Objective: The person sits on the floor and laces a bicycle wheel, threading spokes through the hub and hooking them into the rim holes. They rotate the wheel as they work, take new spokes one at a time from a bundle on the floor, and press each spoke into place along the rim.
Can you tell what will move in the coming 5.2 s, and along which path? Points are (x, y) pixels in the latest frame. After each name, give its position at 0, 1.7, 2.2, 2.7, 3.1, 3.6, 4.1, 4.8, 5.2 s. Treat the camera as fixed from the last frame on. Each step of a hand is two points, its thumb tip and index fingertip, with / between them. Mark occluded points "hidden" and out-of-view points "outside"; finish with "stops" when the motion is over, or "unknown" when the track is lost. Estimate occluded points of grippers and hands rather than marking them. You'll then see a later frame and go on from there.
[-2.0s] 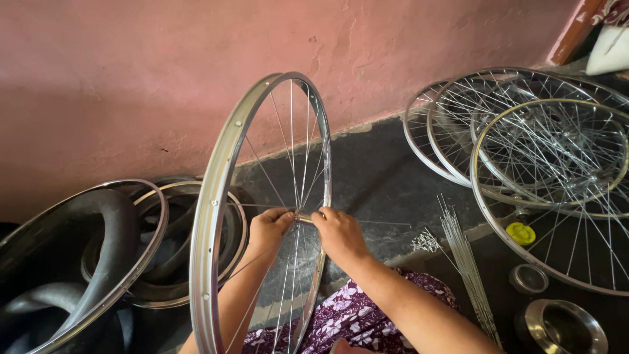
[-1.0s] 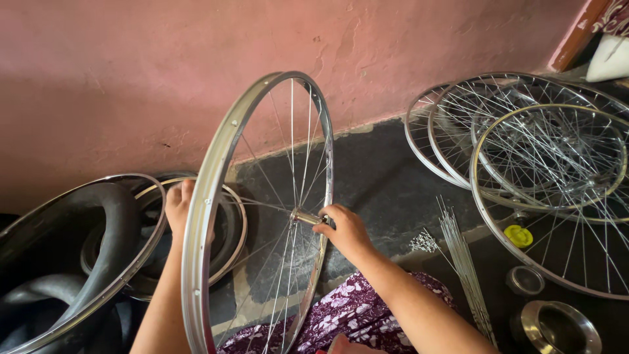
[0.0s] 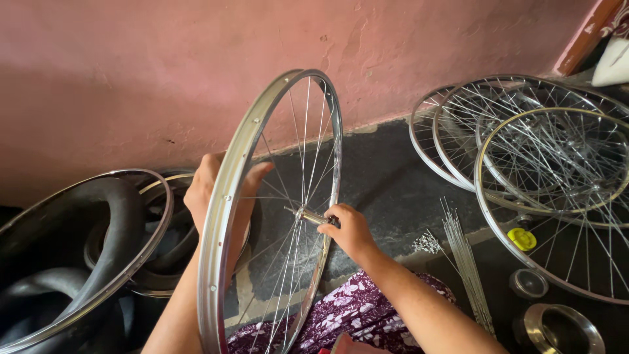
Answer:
partly laced silver bicycle wheel: (285, 211) (286, 213) (282, 212) (283, 206) (294, 189) (310, 173) (324, 168) (325, 188) (309, 214)
thin steel spoke: hidden hidden hidden hidden hidden (486, 252) (484, 250) (486, 275) (486, 275)
left hand: (268, 167)/(231, 169) (226, 345)/(227, 294) (216, 315)/(220, 285) (224, 298)/(227, 266) (228, 239)/(242, 194) (248, 205)/(260, 165) (272, 201)/(283, 165) (346, 229)/(343, 203) (367, 298)/(354, 274)
right hand: (318, 228)/(326, 217) (331, 228)/(323, 218) unknown

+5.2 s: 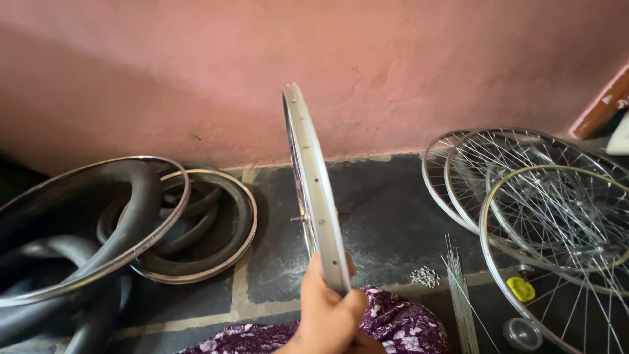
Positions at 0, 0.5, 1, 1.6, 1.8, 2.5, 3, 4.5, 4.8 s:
partly laced silver bicycle wheel: (316, 211) (312, 215) (317, 211) (302, 213) (305, 211) (301, 209) (297, 206) (301, 207) (304, 209)
small metal spoke nipple: hidden hidden hidden (392, 296) (376, 262) (339, 237) (334, 240) (338, 249) (340, 249)
left hand: (354, 290)/(347, 267) (336, 260)/(354, 254) (351, 246)/(355, 247) (335, 246)/(341, 247) (335, 247)/(342, 248) (337, 243)/(346, 238) (336, 241)/(343, 236) (331, 245)/(339, 239) (333, 240)/(341, 242)
right hand: outside/(316, 346) outside/(336, 349) (344, 346)/(347, 346) (393, 300)/(391, 292) (385, 272)/(386, 260) (342, 247)/(343, 234) (339, 261)/(333, 242) (332, 320)/(374, 280) (336, 322)/(373, 286)

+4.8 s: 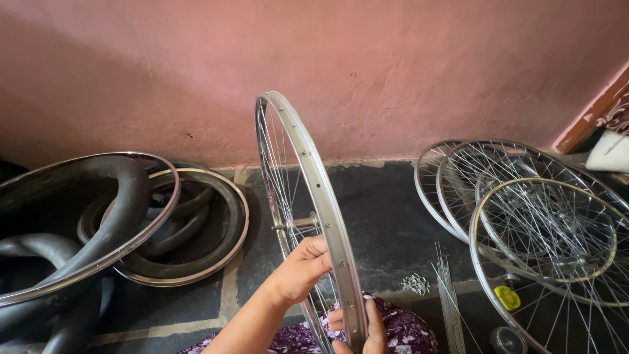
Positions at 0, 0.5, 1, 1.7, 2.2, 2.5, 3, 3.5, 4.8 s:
partly laced silver bicycle wheel: (307, 222) (304, 222) (302, 216) (273, 214) (261, 209) (262, 209) (254, 211) stops
thin steel spoke: (457, 309) (457, 309) (457, 309) (457, 309) (456, 301) (454, 297) (367, 239) (346, 240) (344, 240)
left hand: (339, 258)/(347, 260) (336, 261)/(344, 262) (317, 261)/(316, 223) (199, 310)/(203, 268) (210, 294)/(177, 245) (196, 271)/(178, 210) (159, 274)/(153, 216) (153, 281)/(146, 221) (154, 282)/(149, 220)
right hand: (336, 338)/(374, 302) (367, 300)/(333, 300) (322, 310)/(320, 279) (347, 262)/(346, 248) (467, 323)/(470, 326) (467, 326)/(471, 327) (404, 288)/(398, 270) (387, 281)/(378, 264) (390, 282)/(381, 265)

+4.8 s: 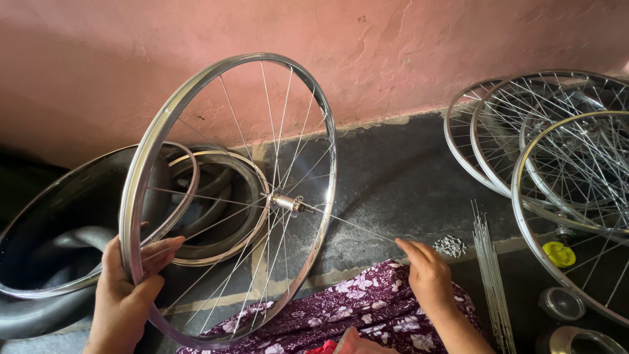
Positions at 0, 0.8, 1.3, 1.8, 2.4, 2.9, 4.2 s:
partly laced silver bicycle wheel: (248, 199) (252, 202) (275, 199) (275, 201) (273, 202) (258, 204) (250, 205)
thin steel spoke: (348, 222) (327, 215) (255, 198) (225, 207) (222, 203) (124, 210) hidden
left hand: (156, 284)/(141, 224) (168, 291)/(144, 236) (239, 314)/(207, 273) (234, 186)/(244, 179) (204, 175)/(208, 173) (237, 151)/(207, 158) (215, 315)/(217, 266)
right hand: (414, 255)/(402, 239) (379, 234)/(367, 222) (309, 202)/(308, 191) (303, 208)/(313, 178) (300, 209)/(315, 177) (292, 207)/(296, 196) (291, 209)/(290, 198)

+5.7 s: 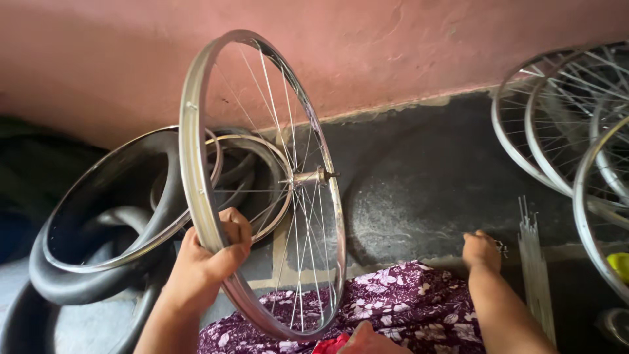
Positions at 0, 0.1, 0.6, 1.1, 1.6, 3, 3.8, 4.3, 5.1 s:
partly laced silver bicycle wheel: (277, 182) (274, 182) (273, 184) (328, 203) (340, 209) (312, 222) (291, 230) (296, 217) (288, 226)
small metal spoke nipple: hidden hidden (464, 236) hidden hidden (425, 308) (371, 303) (377, 282) (365, 289)
left hand: (241, 256)/(229, 258) (238, 257)/(223, 260) (244, 264)/(233, 261) (378, 281)/(368, 277) (370, 292)/(384, 288) (379, 290)/(388, 286) (363, 293)/(373, 288) (364, 287)/(369, 285) (354, 294)/(365, 290)
right hand: (462, 224)/(474, 225) (465, 223)/(476, 223) (462, 234)/(466, 226) outside outside (433, 319)/(434, 307) (378, 315)/(374, 308) (385, 297)/(378, 292) (375, 315)/(371, 304)

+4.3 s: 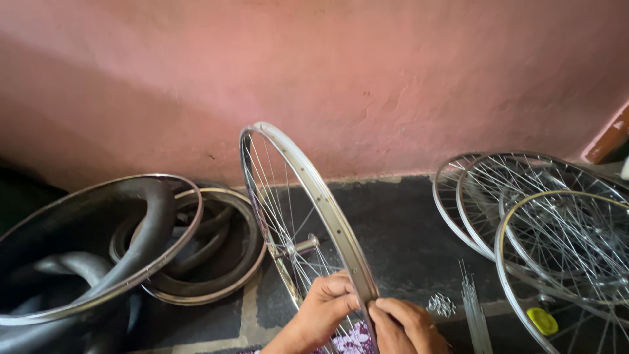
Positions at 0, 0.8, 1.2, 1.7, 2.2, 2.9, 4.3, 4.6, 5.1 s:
right hand: (377, 316)/(374, 308) (377, 320)/(377, 306) (376, 314)/(380, 305) (374, 314)/(377, 304) (372, 313)/(374, 304) (370, 313)/(372, 303) (368, 313)/(371, 303) (372, 313)/(373, 303) (369, 328)/(369, 311)

